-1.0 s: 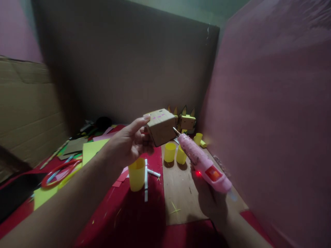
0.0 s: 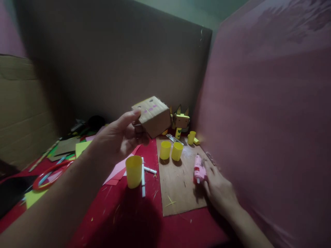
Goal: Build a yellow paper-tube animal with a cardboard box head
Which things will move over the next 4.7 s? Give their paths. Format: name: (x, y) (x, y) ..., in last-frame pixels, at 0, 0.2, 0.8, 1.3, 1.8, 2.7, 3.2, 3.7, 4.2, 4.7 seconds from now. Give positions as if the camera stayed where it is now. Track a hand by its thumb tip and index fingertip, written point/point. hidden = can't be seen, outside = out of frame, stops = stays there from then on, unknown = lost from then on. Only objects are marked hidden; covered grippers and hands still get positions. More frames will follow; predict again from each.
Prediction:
cardboard box head with green-edged ears: (153, 117) (153, 114) (153, 115) (154, 116) (156, 119) (160, 121) (173, 134) (181, 149) (171, 135) (172, 135)
pink hot glue gun: (199, 169) (199, 173) (206, 176) stops
yellow paper tube: (177, 152) (177, 152) (177, 154) (175, 158) (174, 163) (173, 166) (176, 173) (185, 174) (222, 178) (222, 173)
left hand: (142, 111)/(150, 114) (143, 113)/(150, 118) (145, 116)/(151, 119) (147, 116)/(151, 120) (149, 118)/(154, 122) (155, 120)/(157, 123) (169, 136)/(165, 138) (179, 149)/(174, 143) (165, 134)/(165, 138) (167, 136)/(165, 139)
right hand: (206, 179)/(202, 162) (206, 178)/(199, 165) (179, 158)/(174, 147) (169, 160)/(177, 148) (179, 164)/(174, 151) (175, 172)/(170, 151) (164, 177)/(169, 163) (162, 176)/(167, 162) (178, 172)/(179, 170) (177, 164)/(178, 160)

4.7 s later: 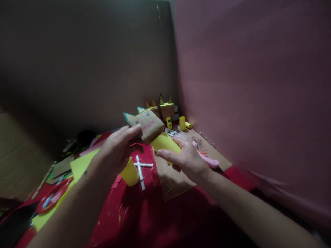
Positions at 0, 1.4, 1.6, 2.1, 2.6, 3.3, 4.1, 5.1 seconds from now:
cardboard box head with green-edged ears: (148, 126) (145, 124) (144, 124) (142, 123) (139, 122) (143, 126) (142, 128) (167, 144)
yellow paper tube: (165, 146) (163, 145) (162, 146) (160, 144) (157, 145) (161, 149) (157, 156) (169, 165)
left hand: (142, 128)/(144, 132) (142, 128)/(140, 131) (142, 128)/(141, 129) (138, 127)/(140, 128) (135, 125)/(139, 126) (141, 130)/(140, 126) (140, 130)/(138, 118) (168, 147)/(158, 132)
right hand: (155, 152)/(161, 148) (152, 148)/(157, 145) (151, 147)/(156, 142) (150, 144)/(157, 140) (158, 140)/(157, 142) (152, 152)/(154, 143) (159, 134)/(162, 120) (161, 164)/(161, 155)

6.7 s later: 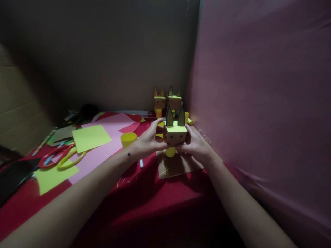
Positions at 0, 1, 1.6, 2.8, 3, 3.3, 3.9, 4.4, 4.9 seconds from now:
left hand: (171, 145)/(165, 120) (174, 150)/(169, 128) (168, 152)/(170, 133) (161, 150)/(163, 134) (151, 139)/(157, 124) (129, 119)/(125, 107) (134, 155)/(133, 133) (135, 156)/(136, 135) (136, 152)/(137, 131)
right hand: (174, 147)/(175, 128) (170, 148)/(171, 130) (175, 148)/(175, 132) (173, 148)/(188, 121) (165, 149)/(190, 122) (164, 146)/(184, 123) (177, 145)/(178, 125) (173, 145)/(177, 128) (176, 147)/(176, 133)

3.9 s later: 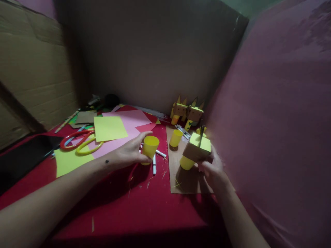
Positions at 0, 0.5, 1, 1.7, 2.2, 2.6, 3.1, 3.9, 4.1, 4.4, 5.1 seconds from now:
cardboard box head with green-edged ears: (198, 149) (197, 148) (197, 148) (197, 147) (197, 149) (198, 151) (199, 150) (200, 145) (200, 143) (202, 143) (201, 140)
yellow paper tube: (187, 163) (187, 163) (186, 163) (187, 166) (185, 168) (183, 167) (182, 168) (183, 158) (183, 156) stops
yellow paper tube: (149, 149) (149, 148) (152, 144) (163, 148) (176, 151) (178, 153) (178, 153) (173, 148) (170, 150) (169, 153) (165, 150)
left hand: (153, 159)/(153, 135) (153, 160)/(156, 138) (157, 157)/(160, 135) (166, 165)/(170, 150) (175, 169)/(175, 157) (176, 171)/(176, 157) (177, 171)/(177, 156) (168, 166)/(177, 146) (164, 165)/(174, 140) (165, 168)/(173, 144) (167, 165)/(169, 142)
right hand: (196, 161)/(200, 140) (193, 159)/(198, 142) (194, 161)/(194, 146) (201, 160)/(199, 151) (196, 163)/(194, 146) (191, 168)/(196, 140) (191, 168)/(194, 151) unknown

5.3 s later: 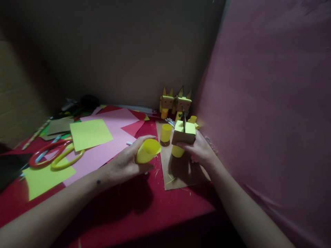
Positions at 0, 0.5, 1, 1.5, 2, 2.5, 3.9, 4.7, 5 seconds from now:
pink hot glue gun: hidden hidden (200, 156) (231, 166) (180, 138) (171, 143) (173, 151) stops
yellow paper tube: (148, 151) (148, 150) (147, 148) (149, 151) (129, 149) stops
left hand: (154, 165)/(156, 141) (155, 164)/(155, 140) (153, 160)/(154, 140) (153, 165)/(158, 141) (132, 164)/(133, 153) (128, 163)/(134, 148) (128, 161)/(136, 147) (128, 158)/(135, 146) (127, 157)/(135, 145)
right hand: (177, 143)/(183, 129) (179, 146)/(186, 126) (206, 163)/(205, 142) (223, 180)/(221, 170) (177, 162)/(170, 166) (165, 156)/(163, 155) (165, 165)/(164, 169) (165, 165)/(165, 167) (163, 164)/(162, 162)

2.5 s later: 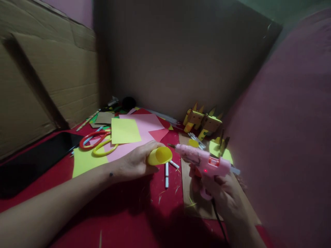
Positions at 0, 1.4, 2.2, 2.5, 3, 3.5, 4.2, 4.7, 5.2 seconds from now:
pink hot glue gun: (206, 163) (206, 171) (206, 172) (206, 171) (206, 171) (207, 171) (207, 171) (206, 172) hidden
left hand: (157, 169)/(165, 156) (156, 167)/(167, 155) (158, 164)/(167, 154) (158, 162)/(167, 153) (158, 160)/(166, 150) (157, 158)/(165, 150) (155, 157)/(165, 148) (155, 155)/(165, 148) (154, 153)/(163, 144)
right hand: (200, 175)/(194, 172) (195, 184)/(192, 188) (195, 184)/(193, 186) (195, 182)/(192, 180) (194, 181)/(188, 161) (195, 184)/(189, 168) (194, 181)/(189, 159) (193, 181)/(187, 157) unknown

